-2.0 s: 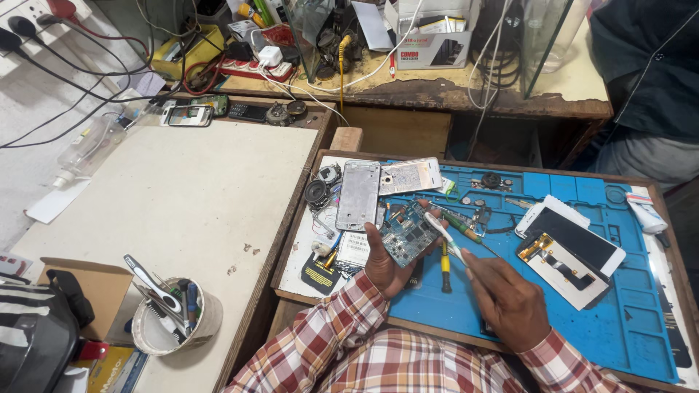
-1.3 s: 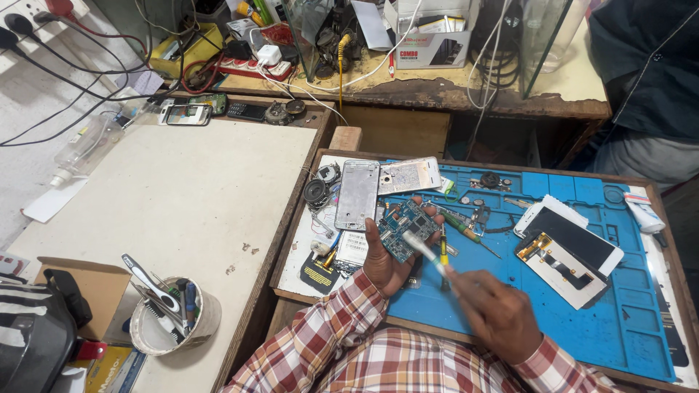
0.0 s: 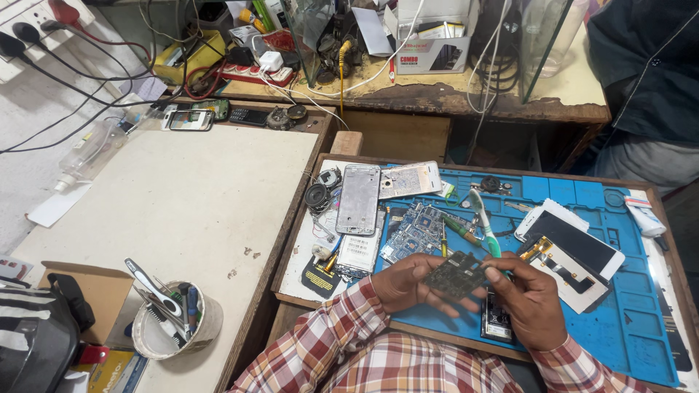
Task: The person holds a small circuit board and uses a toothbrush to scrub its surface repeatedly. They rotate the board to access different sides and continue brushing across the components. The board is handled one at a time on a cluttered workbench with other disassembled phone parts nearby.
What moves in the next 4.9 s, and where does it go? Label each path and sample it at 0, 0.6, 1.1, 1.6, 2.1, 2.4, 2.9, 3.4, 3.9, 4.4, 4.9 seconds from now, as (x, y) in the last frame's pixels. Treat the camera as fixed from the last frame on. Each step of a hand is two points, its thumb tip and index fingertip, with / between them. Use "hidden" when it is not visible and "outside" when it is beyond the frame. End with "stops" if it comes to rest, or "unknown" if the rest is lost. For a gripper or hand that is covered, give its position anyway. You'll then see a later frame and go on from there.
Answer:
small dark green circuit board: (457, 276) (455, 274) (455, 272) (454, 275) (453, 279) (452, 282) (451, 288) (450, 287) (454, 292) (450, 291) (449, 287)

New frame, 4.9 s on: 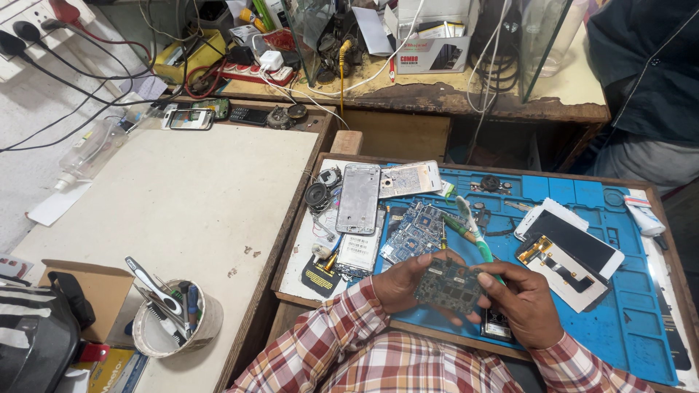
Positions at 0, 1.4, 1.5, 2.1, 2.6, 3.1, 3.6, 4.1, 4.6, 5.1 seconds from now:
left hand: (427, 249)/(466, 270) (421, 256)/(464, 265) (424, 259)/(462, 270) (420, 265)/(475, 261) (425, 282)/(471, 266) (424, 287)/(467, 265) (422, 292)/(472, 260) (418, 279)/(473, 263) (421, 288)/(470, 269) (420, 283)/(473, 265)

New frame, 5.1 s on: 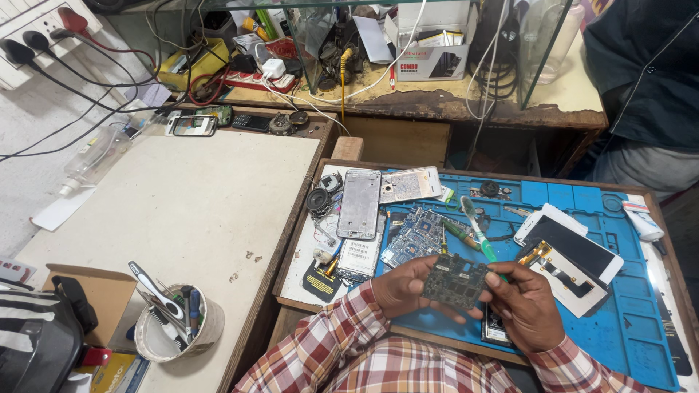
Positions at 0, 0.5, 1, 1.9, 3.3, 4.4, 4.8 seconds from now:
small dark green circuit board: (455, 283) (455, 284) (455, 286) (454, 287) (451, 283) (432, 242) (427, 236)
white and green toothbrush: (483, 239) (482, 238) (482, 239) (480, 239) (481, 239) (458, 259) (449, 272)
left hand: (421, 287)/(475, 269) (421, 282)/(476, 274) (425, 285)/(471, 271) (426, 274)/(472, 271) (423, 257)/(459, 273) (404, 240)/(434, 212) (412, 250)/(433, 211)
right hand: (496, 277)/(486, 273) (496, 278)/(485, 274) (495, 278)/(485, 273) (492, 277)/(481, 274) (491, 278)/(480, 274) (473, 289)/(465, 261) (470, 302)/(459, 274)

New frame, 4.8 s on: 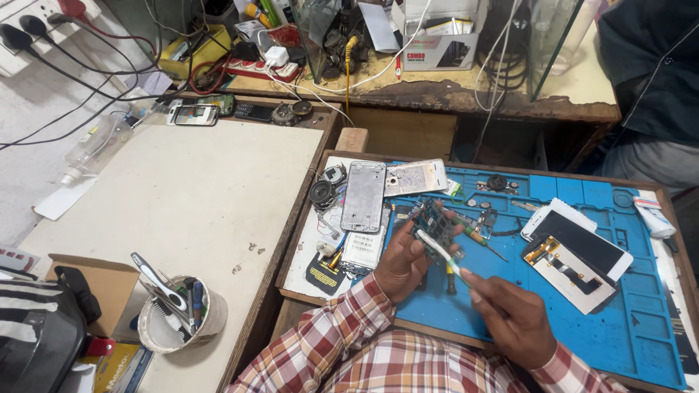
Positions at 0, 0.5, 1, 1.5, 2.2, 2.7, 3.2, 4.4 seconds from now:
small dark green circuit board: (434, 229) (437, 235) (443, 241) (442, 240) (425, 224) (430, 226) (426, 223) (433, 231)
white and green toothbrush: (454, 265) (472, 250) (475, 248) (475, 247) (459, 262) stops
left hand: (418, 243)/(439, 204) (424, 250)/(440, 206) (427, 253)/(450, 211) (422, 257)/(448, 214) (414, 233)/(424, 198) (419, 237)/(432, 201) (414, 230)/(427, 198) (409, 237)/(447, 211)
right hand: (476, 297)/(466, 268) (486, 278)/(480, 250) (487, 277)/(485, 246) (487, 277)/(484, 246) (475, 291)/(469, 261) stops

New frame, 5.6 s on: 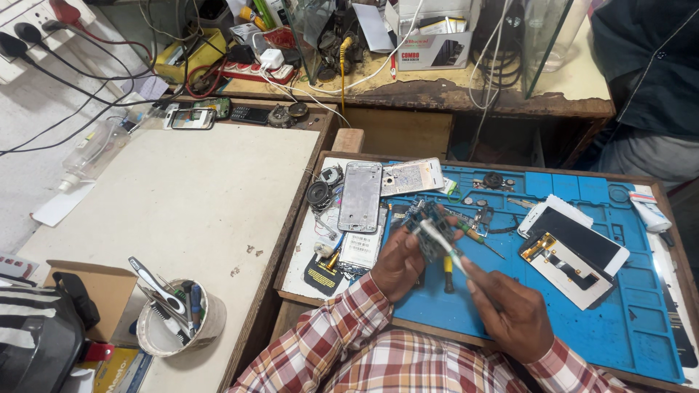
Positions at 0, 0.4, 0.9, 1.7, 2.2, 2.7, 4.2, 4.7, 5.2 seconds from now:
small dark green circuit board: (429, 228) (420, 223) (416, 219) (435, 242) (425, 235) (426, 230) (413, 224) (409, 220) (429, 235)
white and green toothbrush: (455, 258) (462, 251) (444, 275) (440, 274) (462, 253) (446, 267) (488, 236) (464, 253) (452, 267)
left hand: (410, 237)/(441, 210) (402, 226)/(428, 204) (385, 213)/(428, 206) (399, 218)/(452, 215) (389, 216)/(443, 208) (389, 214)/(441, 204) (377, 208)/(429, 200) (372, 208)/(420, 196) (393, 217)/(445, 215)
right hand: (472, 287)/(465, 257) (474, 280)/(469, 249) (464, 302)/(451, 272) (464, 301)/(452, 273) (478, 278)/(473, 250) (465, 293)/(455, 265) (503, 262)/(499, 234) (488, 281)/(477, 252) (472, 292)/(462, 262)

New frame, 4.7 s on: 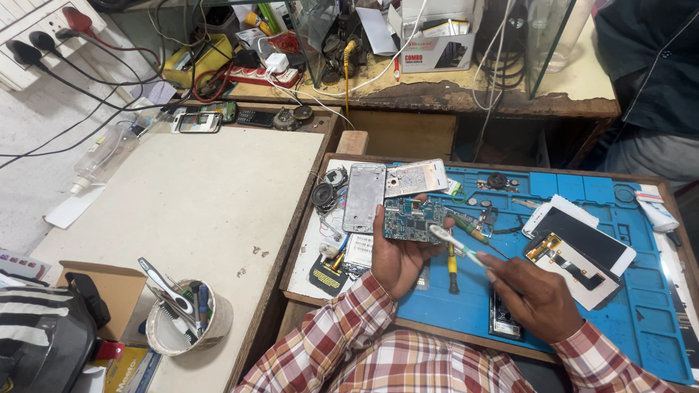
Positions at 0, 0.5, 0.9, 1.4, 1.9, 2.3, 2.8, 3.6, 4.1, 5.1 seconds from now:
small dark green circuit board: (414, 221) (434, 235) (430, 234) (429, 226) (444, 244) (427, 227) (451, 269) (470, 272) stops
white and green toothbrush: (470, 253) (457, 267) (472, 249) (461, 262) (478, 244) (459, 263) (508, 229) stops
left hand: (377, 209)/(424, 197) (398, 218)/(450, 215) (403, 232)/(437, 201) (431, 251)/(424, 196) (447, 281)/(442, 203) (413, 244)/(432, 201) (420, 253)/(473, 264) (438, 277)/(484, 258) (440, 276)/(481, 255) (438, 292)/(481, 258)
right hand: (494, 282)/(482, 253) (478, 293)/(467, 262) (488, 275)/(483, 246) (479, 288)/(471, 261) (491, 271)/(488, 244) (478, 290)/(470, 261) (471, 304)/(491, 249) (469, 298)/(494, 244) stops

